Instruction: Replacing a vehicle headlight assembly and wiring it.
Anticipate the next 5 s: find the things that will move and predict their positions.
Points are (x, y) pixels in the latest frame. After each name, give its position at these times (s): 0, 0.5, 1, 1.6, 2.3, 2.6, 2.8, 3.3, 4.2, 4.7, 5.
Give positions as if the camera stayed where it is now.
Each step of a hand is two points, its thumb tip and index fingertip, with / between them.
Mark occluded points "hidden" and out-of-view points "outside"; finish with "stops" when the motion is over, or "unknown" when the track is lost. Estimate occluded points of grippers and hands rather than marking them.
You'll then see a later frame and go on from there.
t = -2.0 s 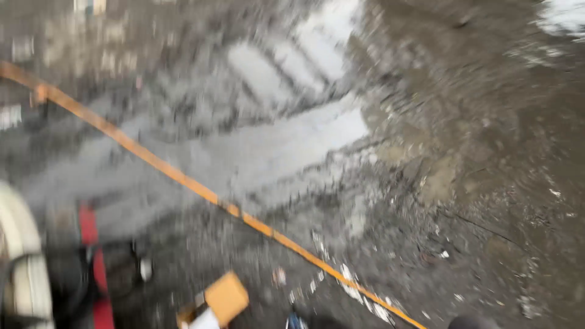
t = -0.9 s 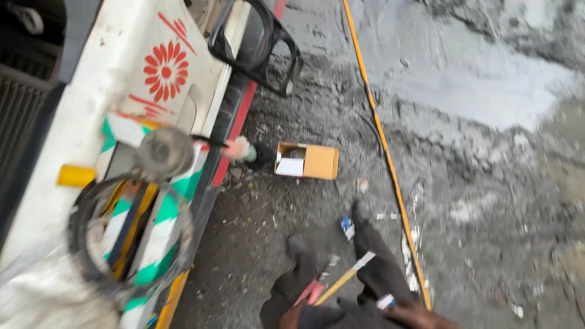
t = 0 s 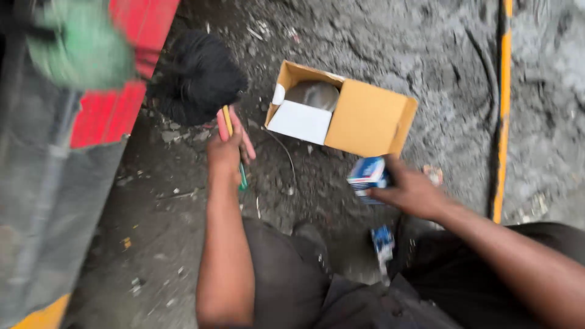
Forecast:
cardboard headlight box: (320, 110) (320, 110) (320, 110) (320, 110) (320, 107) (313, 109) (312, 109) (306, 111) (310, 130) (299, 142) (340, 31)
round red-brown headlight unit: hidden hidden hidden hidden (286, 124) (286, 124) (286, 124) (277, 132) (269, 164) (290, 223) (507, 131)
green-handled yellow screwdriver: (233, 137) (235, 146) (307, 176) (240, 155) (229, 176) stops
pink-handled pliers: (234, 126) (238, 124) (321, 142) (303, 172) hidden hidden hidden (250, 169) stops
small blue bulb box: (369, 178) (286, 166) (283, 173) stops
left hand: (241, 125)/(245, 132) (255, 138)/(257, 146) (334, 171)/(326, 143) (255, 154)/(256, 158) (286, 95)/(282, 89) (289, 119)/(281, 104) (279, 136)/(276, 107) (282, 119)/(263, 100) (272, 110)/(268, 95) (254, 100)/(252, 93) (389, 91)/(391, 89)
right hand: (368, 189)/(380, 155) (299, 170)/(296, 142) (312, 139)/(307, 140) (284, 171)/(288, 157) (335, 93)/(329, 85) (330, 142)/(311, 99) (325, 139)/(298, 93) (298, 124)/(293, 89) (313, 124)/(282, 79) (316, 81)/(297, 89) (391, 71)/(363, 65)

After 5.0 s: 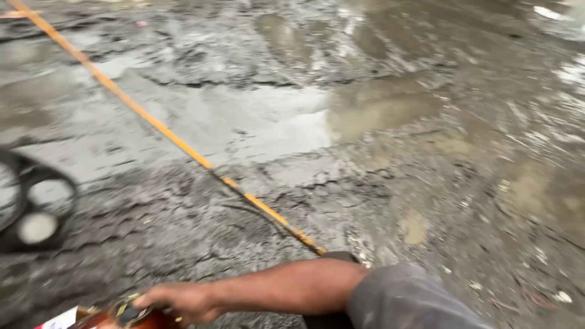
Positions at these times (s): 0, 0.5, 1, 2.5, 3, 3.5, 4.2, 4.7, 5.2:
cardboard headlight box: (78, 317) outside outside stops
round red-brown headlight unit: (123, 320) (137, 292) outside hidden outside stops
left hand: (199, 290)/(201, 286) outside outside unknown
right hand: (140, 302)/(134, 310) (189, 234)/(183, 237) (187, 273)/(188, 271) unknown

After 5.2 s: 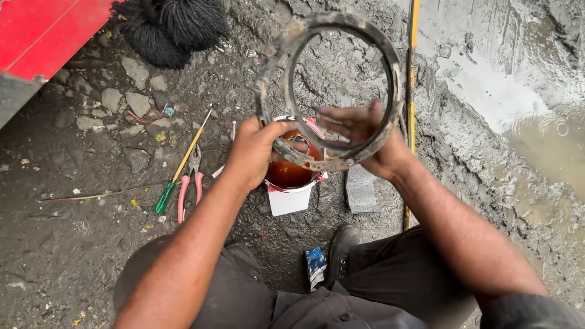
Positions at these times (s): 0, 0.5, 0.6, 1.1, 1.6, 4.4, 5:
round red-brown headlight unit: (291, 157) (291, 157) (291, 157) (291, 157) (291, 157) (272, 148) (296, 130)
metal headlight mounting rings: (329, 91) (330, 116) (329, 118) (319, 124) (331, 113) (279, 138) (301, 126)
left hand: (281, 124)/(286, 120) (290, 147)/(279, 126) (293, 148)/(279, 126) (283, 148)/(253, 122) (289, 123)/(276, 104) (230, 123)/(212, 124) (262, 124)/(245, 126)
right hand: (380, 100)/(332, 115) (400, 129)/(370, 121) (400, 134)/(370, 120) (379, 141)/(361, 119) (383, 127)/(375, 100) (303, 198)/(325, 159) (314, 164)/(329, 140)

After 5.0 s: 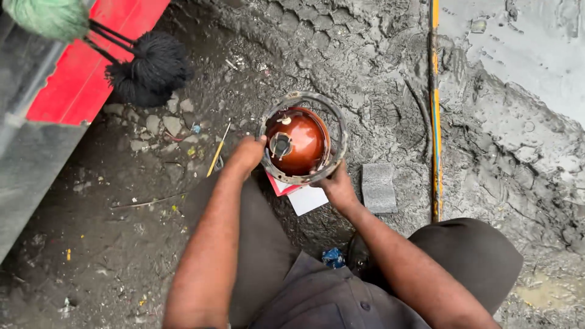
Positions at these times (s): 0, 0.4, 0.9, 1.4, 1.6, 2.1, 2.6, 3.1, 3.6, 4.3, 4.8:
round red-brown headlight unit: (295, 143) (297, 141) (281, 156) (272, 154) (265, 155) (271, 153) (276, 152) (277, 161) (283, 164) (275, 162) (269, 143)
metal headlight mounting rings: (303, 137) (298, 138) (281, 153) (276, 151) (270, 151) (275, 152) (278, 152) (280, 157) (285, 161) (278, 158) (271, 140)
left hand: (265, 140)/(253, 142) (267, 133)/(258, 145) (248, 148)/(247, 147) (238, 135)/(250, 139) (237, 134)/(250, 137) (241, 139)/(252, 139) (243, 146)/(239, 142) (242, 141)/(236, 139) (241, 145)/(244, 141) (245, 151)/(244, 137) (224, 135)/(226, 129)
right hand: (312, 175)/(330, 149) (309, 178)/(323, 153) (323, 164)/(321, 148) (303, 163)/(316, 141) (267, 195)/(276, 159) (264, 200)/(262, 180) (313, 155)/(320, 139) (315, 147)/(321, 140) (323, 149)/(323, 144) (320, 146)/(320, 139) (319, 142)/(318, 135)

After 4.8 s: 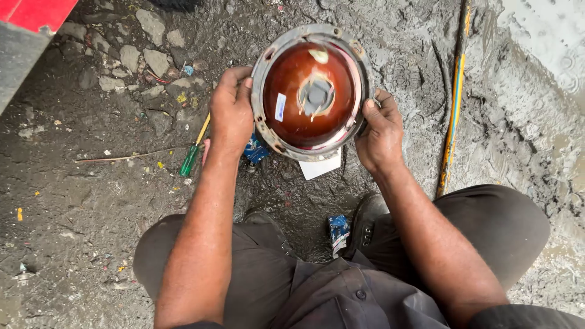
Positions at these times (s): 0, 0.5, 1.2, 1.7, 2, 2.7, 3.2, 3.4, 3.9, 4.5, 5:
round red-brown headlight unit: (311, 95) (312, 92) (307, 96) (313, 97) (311, 98) (304, 97) (314, 98) (308, 106) (311, 106) (309, 122) (307, 111)
metal headlight mounting rings: (311, 92) (313, 88) (307, 91) (312, 91) (312, 92) (309, 93) (315, 92) (308, 99) (311, 101) (307, 118) (310, 107)
left hand: (252, 80)/(254, 72) (252, 82)/(254, 83) (252, 81)/(253, 64) (249, 84)/(256, 67) (250, 82)/(258, 70) (257, 80)/(255, 64) (248, 77)/(259, 65) (242, 75)/(258, 67) (257, 82)/(270, 77) (269, 91)/(284, 93) (253, 88)/(267, 82)
right hand: (369, 99)/(366, 92) (373, 97)/(371, 87) (369, 97)/(373, 84) (372, 98)/(376, 81) (375, 96)/(377, 82) (373, 98)/(372, 89) (378, 95)/(374, 86) (372, 97)/(371, 87) stops

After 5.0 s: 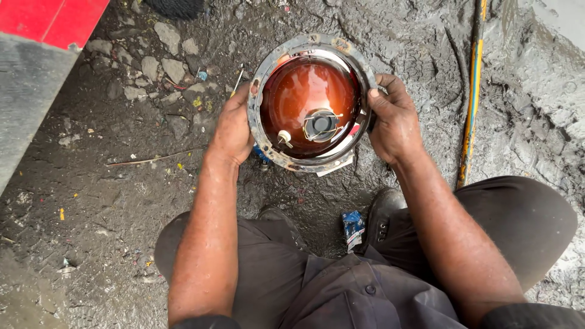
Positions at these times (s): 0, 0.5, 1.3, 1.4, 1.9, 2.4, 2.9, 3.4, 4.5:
round red-brown headlight unit: (310, 107) (313, 99) (312, 93) (311, 92) (312, 95) (312, 94) (309, 113) (307, 91) (323, 84)
metal headlight mounting rings: (312, 102) (314, 94) (313, 88) (313, 88) (314, 89) (314, 89) (312, 111) (314, 89) (323, 79)
left hand: (255, 87)/(270, 81) (259, 96)/(268, 79) (227, 77)/(267, 70) (236, 78)/(265, 69) (246, 78)/(266, 70) (249, 81)/(266, 74) (245, 79)/(273, 81) (240, 84)/(266, 79) (259, 99)/(272, 73)
right hand: (372, 90)/(369, 81) (376, 88)/(376, 77) (377, 85)/(376, 74) (379, 85)/(374, 75) (379, 85)/(375, 73) (381, 87)/(378, 73) (375, 92)/(371, 78) (382, 86)/(379, 70) (395, 78)/(390, 64)

